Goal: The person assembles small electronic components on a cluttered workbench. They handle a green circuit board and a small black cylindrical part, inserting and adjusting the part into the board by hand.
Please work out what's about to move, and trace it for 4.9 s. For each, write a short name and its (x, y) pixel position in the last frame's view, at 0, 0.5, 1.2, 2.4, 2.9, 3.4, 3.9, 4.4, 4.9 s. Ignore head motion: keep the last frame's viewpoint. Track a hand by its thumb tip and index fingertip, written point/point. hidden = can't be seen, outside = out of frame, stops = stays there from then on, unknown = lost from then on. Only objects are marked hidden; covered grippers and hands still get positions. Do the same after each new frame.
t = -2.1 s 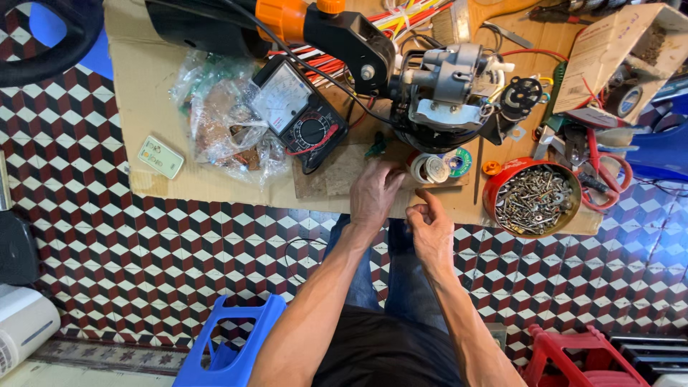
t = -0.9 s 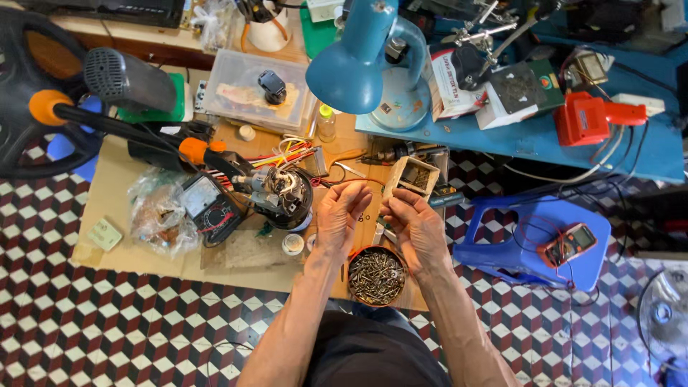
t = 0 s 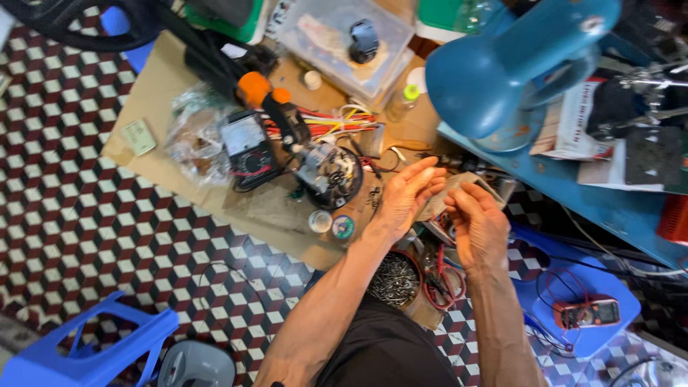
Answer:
left hand: (427, 173)/(435, 162) (421, 145)/(446, 141) (415, 127)/(459, 129) (422, 126)/(453, 119) (423, 120)/(457, 114) (414, 118)/(465, 117) (408, 120)/(459, 123) (406, 121)/(466, 122) (406, 124)/(469, 127)
right hand: (464, 195)/(464, 185) (466, 177)/(469, 168) (434, 173)/(448, 153) (440, 177)/(445, 161) (441, 175)/(447, 157) (440, 172)/(456, 151) (446, 177)/(461, 158) (441, 174)/(452, 162) (441, 176)/(448, 173)

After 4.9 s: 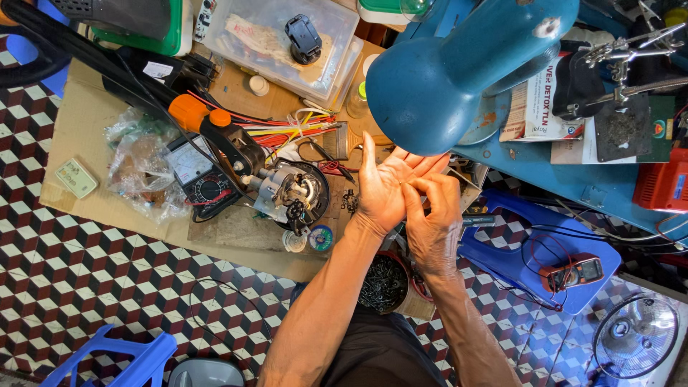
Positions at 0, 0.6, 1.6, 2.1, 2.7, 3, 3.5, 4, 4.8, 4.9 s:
left hand: (360, 132)/(429, 125) (361, 135)/(426, 125) (289, 269)/(305, 255) (289, 221)/(276, 196) (285, 201)/(280, 193) (283, 201)/(272, 195) (275, 198)/(275, 194) (235, 228)/(246, 218) (279, 194)/(270, 188) (280, 188)/(273, 186)
right hand: (406, 188)/(412, 183) (404, 192)/(409, 182) (371, 279)/(368, 278) (362, 293)/(358, 290) (308, 303)/(306, 299) (308, 301)/(305, 298) (303, 299)/(300, 297) (290, 272)/(286, 269) (294, 290)/(291, 285) (299, 295)/(296, 289)

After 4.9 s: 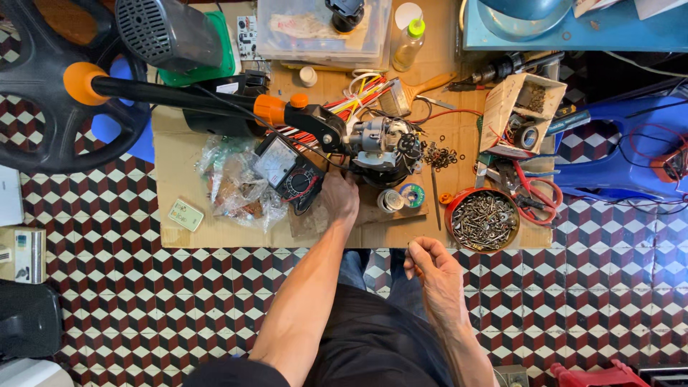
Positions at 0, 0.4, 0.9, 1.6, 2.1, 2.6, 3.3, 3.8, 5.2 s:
small black cylindrical part: hidden hidden hidden (444, 173) (468, 149) (493, 125) (491, 116) (469, 121) (482, 127)
left hand: (350, 172)/(343, 173) (347, 166)/(343, 167) (352, 171)/(343, 166) (432, 163)/(437, 159) (492, 128)/(493, 131) (479, 112)/(497, 104) (478, 120)/(486, 97) (461, 126)/(455, 105) (473, 129)/(466, 115)
right hand: (417, 247)/(409, 244) (441, 254)/(434, 249) (451, 236)/(443, 232) (471, 181)/(469, 165) (514, 135)/(504, 127) (540, 110)/(527, 106) (529, 113)/(515, 112) (501, 115)/(493, 113) (510, 119)/(500, 108)

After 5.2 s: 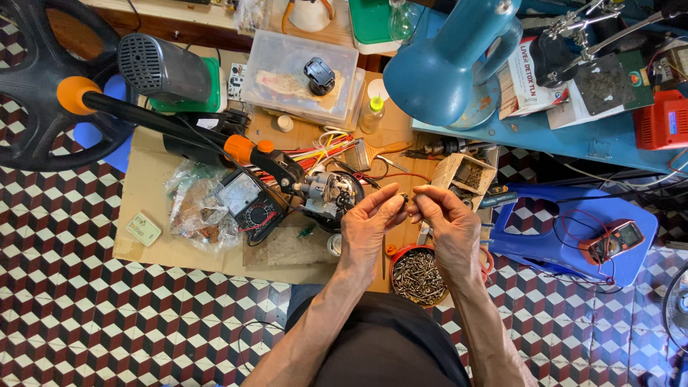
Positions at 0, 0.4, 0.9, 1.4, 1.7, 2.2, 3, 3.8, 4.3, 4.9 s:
small black cylindrical part: (405, 200) (412, 203) (414, 207) (415, 211) (413, 209) (364, 215) (364, 222) stops
left hand: (396, 201)/(396, 188) (401, 202)/(401, 190) (404, 204)/(409, 193) (403, 204)/(412, 197) (399, 205)/(406, 196) (350, 216)/(360, 203) (350, 224)/(357, 211) (351, 228)/(356, 217) stops
right hand: (422, 198)/(417, 188) (420, 201)/(431, 177) (422, 205)/(434, 181) (423, 208)/(438, 186) (426, 209)/(440, 187) (392, 216)/(404, 190) (384, 218)/(378, 209) (379, 226)/(373, 218) (381, 225)/(374, 216) (373, 240)/(373, 215)

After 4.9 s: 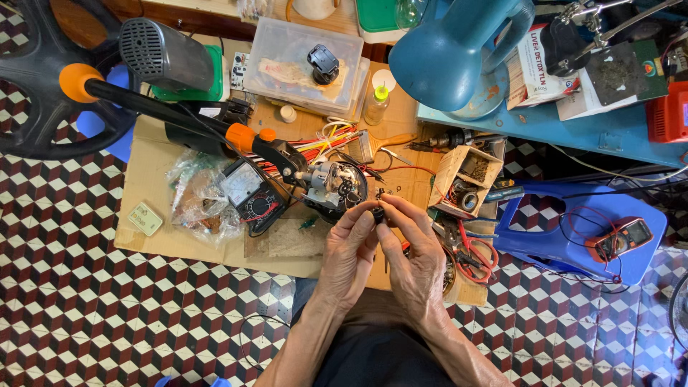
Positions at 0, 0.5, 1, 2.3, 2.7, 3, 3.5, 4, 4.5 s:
small green circuit board: (308, 223) (308, 223) (308, 223) (313, 233) (300, 253) (321, 249) (354, 235) (353, 217) (353, 205)
small black cylindrical part: (377, 215) (379, 214) (351, 217) (238, 254) (277, 254) (311, 254) hidden hidden hidden
left hand: (365, 219)/(370, 206) (367, 221)/(369, 208) (351, 235)/(342, 220) (243, 262)/(229, 246) (279, 263)/(270, 244) (310, 264)/(301, 245) (342, 231)/(343, 209) (344, 209)/(349, 187) (348, 209)/(347, 183)
right hand: (383, 228)/(383, 204) (382, 230)/(384, 199) (359, 245)/(356, 212) (323, 237)/(323, 234) (318, 262)/(317, 255) (334, 265)/(342, 248) (369, 240)/(369, 225) (372, 221)/(370, 211) (367, 213)/(365, 198)

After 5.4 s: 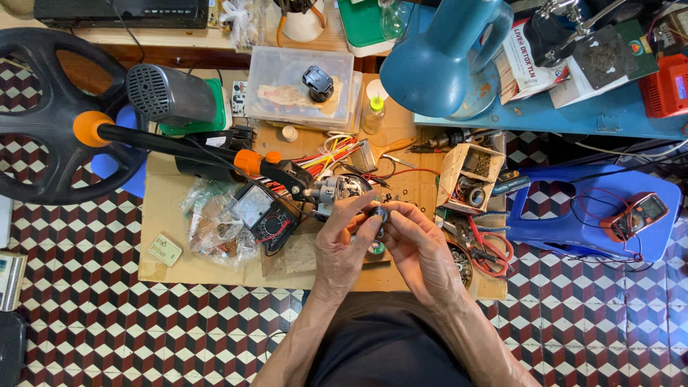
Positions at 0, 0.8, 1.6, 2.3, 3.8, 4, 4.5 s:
small green circuit board: (382, 217) (382, 226) (384, 221) (382, 224) (387, 228) stops
left hand: (379, 224)/(373, 195) (378, 223)/(374, 196) (377, 229)/(368, 202) (377, 236)/(362, 218) (383, 229)/(379, 216) stops
right hand: (400, 217)/(392, 206) (395, 218)/(385, 209) (398, 217)/(388, 209) (399, 224)/(387, 212) (397, 225)/(388, 215) stops

